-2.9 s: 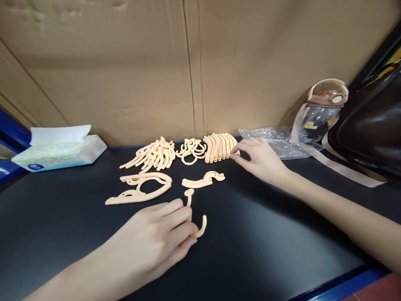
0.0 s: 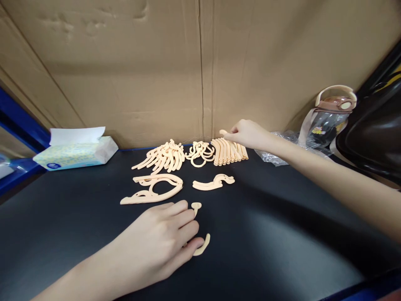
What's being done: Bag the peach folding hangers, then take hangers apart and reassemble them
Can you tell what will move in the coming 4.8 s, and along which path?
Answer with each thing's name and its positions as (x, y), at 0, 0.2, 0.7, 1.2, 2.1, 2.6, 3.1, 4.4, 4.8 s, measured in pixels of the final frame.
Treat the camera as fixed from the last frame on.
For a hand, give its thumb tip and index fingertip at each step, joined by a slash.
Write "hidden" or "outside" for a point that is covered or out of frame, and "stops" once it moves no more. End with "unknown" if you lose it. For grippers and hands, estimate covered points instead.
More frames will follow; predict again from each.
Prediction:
peach hanger hook: (202, 244) (198, 247) (193, 245) (191, 239) stops
peach curved hanger arm: (224, 145) (240, 162) (238, 198) (229, 197) (237, 199) (237, 199) (237, 199) (233, 204) (232, 198)
peach curved hanger arm: hidden hidden hidden hidden (244, 148) (246, 136) (232, 198) (236, 213) (232, 204)
left hand: (202, 234)/(188, 247) (199, 230)/(186, 244) (185, 217)/(179, 234) (184, 213)/(176, 230) (181, 213)/(176, 229) (181, 213)/(176, 230) (183, 212)/(178, 230) (186, 216)/(178, 229) (189, 215)/(180, 228)
right hand: (226, 137)/(236, 145) (236, 162)/(247, 166) (242, 201)/(224, 198) (231, 199)/(229, 197) (244, 142)/(247, 147) (244, 133)/(249, 139) (236, 201)/(242, 205) (233, 220)/(245, 211) (234, 207)/(240, 204)

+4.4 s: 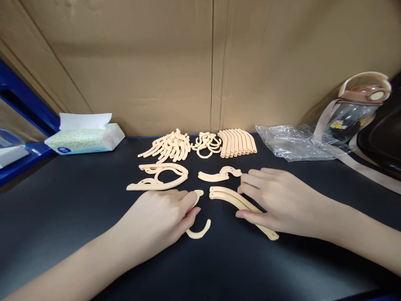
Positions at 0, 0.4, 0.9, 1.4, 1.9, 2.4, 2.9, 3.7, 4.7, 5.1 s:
peach hanger hook: (196, 229) (197, 228) (198, 228) (199, 229) (200, 228) (199, 228) (199, 228) (196, 231) (189, 234) (193, 246)
peach curved hanger arm: (242, 206) (238, 196) (236, 195) (234, 197) (236, 198) (237, 199) (238, 197) (236, 199) (216, 199) (216, 199)
left hand: (190, 205)/(182, 217) (193, 205)/(184, 217) (192, 205)/(182, 217) (194, 206)/(183, 218) (195, 209)/(183, 219) (195, 205)/(179, 217) (195, 204)/(179, 217) (189, 205)/(178, 218) (200, 213)/(197, 226) (219, 214)/(209, 236)
right hand: (239, 212)/(252, 204) (240, 199)/(246, 197) (236, 196)/(243, 194) (234, 201)/(241, 195) (236, 199)/(243, 195) (233, 201)/(236, 196) (234, 198)/(240, 195) (231, 203)/(237, 196) (231, 226)/(215, 220) (237, 230)/(219, 224)

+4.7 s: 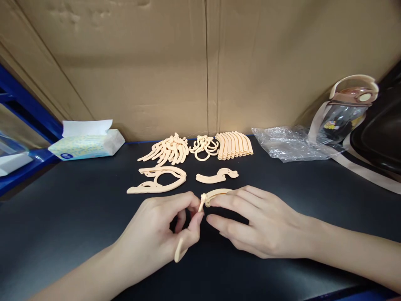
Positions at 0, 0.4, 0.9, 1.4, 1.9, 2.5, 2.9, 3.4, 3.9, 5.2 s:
peach hanger hook: (187, 233) (189, 244) (198, 250) (236, 164) (241, 151) (238, 165) (236, 171) (238, 173) (235, 169) (233, 172)
peach curved hanger arm: (212, 200) (212, 200) (212, 200) (212, 200) (238, 201) (234, 214) (208, 242) (185, 246) (185, 247) (190, 218)
left hand: (197, 213)/(194, 226) (214, 214)/(205, 235) (220, 222)/(213, 244) (199, 210)/(214, 201) (200, 210)/(212, 206) (199, 208)/(206, 208) (193, 205)/(205, 212) (191, 203)/(206, 216) (189, 198)/(187, 217) (195, 211)/(191, 221)
right hand: (226, 225)/(211, 219) (230, 228)/(214, 223) (234, 229)/(224, 227) (244, 169)/(243, 185) (239, 164)/(239, 173) (231, 174)/(230, 177) (228, 182)/(227, 185) (229, 184)/(226, 182) (231, 175)/(228, 184) (232, 172)/(227, 176)

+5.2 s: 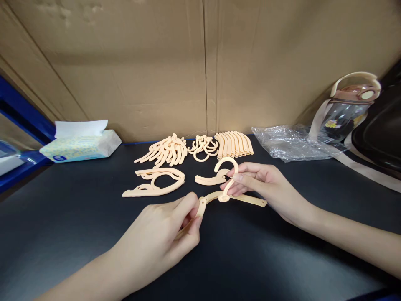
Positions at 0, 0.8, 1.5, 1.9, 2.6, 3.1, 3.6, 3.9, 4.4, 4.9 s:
peach hanger hook: (234, 174) (233, 181) (232, 185) (231, 187) (232, 187) (229, 189) (229, 187) (231, 184) (235, 180) (230, 181)
peach curved hanger arm: (189, 224) (193, 230) (208, 220) (211, 223) (213, 227) (215, 226) (212, 223) (210, 222) (207, 213) (209, 211)
left hand: (194, 216)/(190, 227) (201, 226)/(196, 235) (208, 224)/(209, 219) (209, 229)/(211, 222) (214, 234)/(211, 229) (213, 233)/(212, 229) (209, 230)/(208, 228) (208, 226)/(206, 229) (206, 217)/(200, 228) (209, 219)/(198, 228)
right hand: (232, 174)/(227, 178) (227, 193)/(223, 181) (227, 197)/(223, 185) (224, 199)/(228, 192) (224, 199)/(227, 191) (225, 202)/(222, 194) (224, 204)/(227, 191) (224, 200)/(231, 189) (225, 192)/(221, 176) (224, 191)/(214, 176)

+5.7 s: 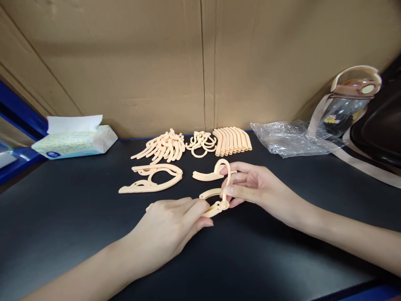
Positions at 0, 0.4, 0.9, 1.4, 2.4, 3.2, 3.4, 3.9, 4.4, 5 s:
peach hanger hook: (228, 178) (231, 177) (232, 178) (235, 176) (197, 168) (192, 170) (195, 169) (192, 175) (195, 178) (199, 181)
peach curved hanger arm: (216, 191) (216, 191) (216, 191) (220, 192) (227, 192) (229, 203) (229, 205) (227, 207) stops
peach curved hanger arm: (209, 212) (209, 211) (208, 210) (200, 213) (168, 226) (168, 226) (168, 226) (169, 231) (167, 236) (168, 238)
left hand: (208, 219)/(200, 223) (209, 217)/(199, 222) (208, 213)/(198, 223) (206, 215)/(219, 195) (197, 189)/(194, 202) (197, 192)/(193, 198) (198, 191)/(195, 193) (200, 190)/(194, 201) (200, 194)/(203, 201) (202, 202)/(205, 208)
right hand: (220, 188)/(219, 178) (222, 192)/(223, 180) (223, 195)/(223, 181) (220, 194)/(234, 189) (226, 192)/(228, 197) (221, 209)/(234, 212) (223, 210)/(231, 213) (222, 211)/(221, 209) (221, 211)/(222, 208) (223, 209)/(224, 205)

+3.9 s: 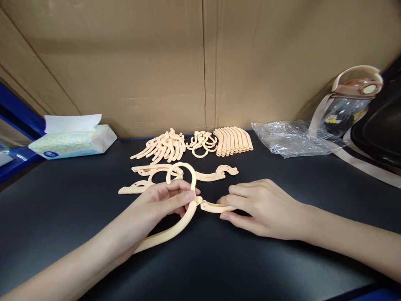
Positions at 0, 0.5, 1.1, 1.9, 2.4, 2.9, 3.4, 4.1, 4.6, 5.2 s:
peach hanger hook: (193, 176) (197, 178) (200, 181) (203, 184) (202, 183) (204, 184) (214, 185) (216, 187) (219, 190) (219, 190)
peach curved hanger arm: (229, 208) (228, 208) (226, 207) (225, 215) (225, 219) (226, 219) (229, 218) (230, 210) (228, 207) (227, 203)
peach curved hanger arm: (170, 233) (169, 238) (169, 240) (173, 238) (176, 235) (178, 235) (181, 226) (186, 223) stops
left hand: (202, 191)/(196, 202) (202, 195)/(205, 202) (204, 204)/(206, 209) (204, 208)/(205, 216) (205, 206)/(206, 212) (208, 208)/(209, 215) (207, 222)/(208, 218) (199, 222)/(188, 231) (204, 227)/(187, 235) (206, 225)/(189, 234)
right hand: (223, 212)/(223, 210) (223, 212)/(223, 209) (225, 210)/(226, 206) (225, 219)/(222, 210) (225, 224)/(221, 215) (224, 223)/(223, 221) (224, 224)/(225, 221) (223, 219)/(230, 212) (222, 217)/(227, 207) (222, 213)/(227, 197)

